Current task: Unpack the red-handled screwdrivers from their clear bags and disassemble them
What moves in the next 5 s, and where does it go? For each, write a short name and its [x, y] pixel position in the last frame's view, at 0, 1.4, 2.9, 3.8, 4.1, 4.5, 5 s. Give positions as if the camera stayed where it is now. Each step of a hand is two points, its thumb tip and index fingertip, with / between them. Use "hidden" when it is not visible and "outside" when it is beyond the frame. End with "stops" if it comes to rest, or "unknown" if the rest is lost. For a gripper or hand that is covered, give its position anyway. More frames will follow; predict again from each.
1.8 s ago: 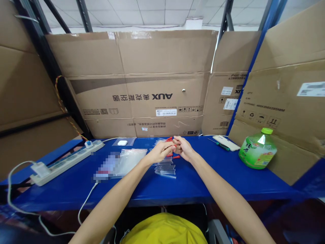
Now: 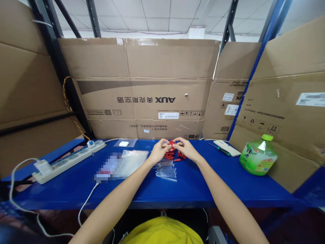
small red-handled screwdriver: [171, 144] [173, 141] [193, 133] [169, 143] stops
left hand: [172, 145]/[169, 145] [176, 145]/[174, 140] [166, 151]/[165, 160] [158, 141]/[162, 155] [170, 152]/[170, 163] [174, 157]/[175, 165] [177, 158]/[176, 168]
right hand: [173, 146]/[173, 144] [175, 140]/[176, 141] [192, 132]/[192, 137] [169, 147]/[172, 153] [170, 146]/[174, 152] stops

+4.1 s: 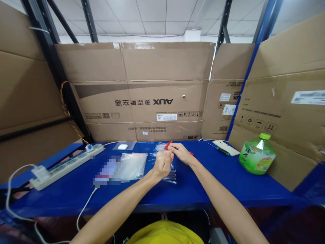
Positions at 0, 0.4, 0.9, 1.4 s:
left hand: [168, 154]/[169, 165] [172, 159]/[174, 167] [176, 160]/[175, 170] [180, 173]/[176, 179]
right hand: [168, 148]/[173, 154] [169, 147]/[174, 153] [169, 146]/[172, 152] [178, 138]/[180, 144]

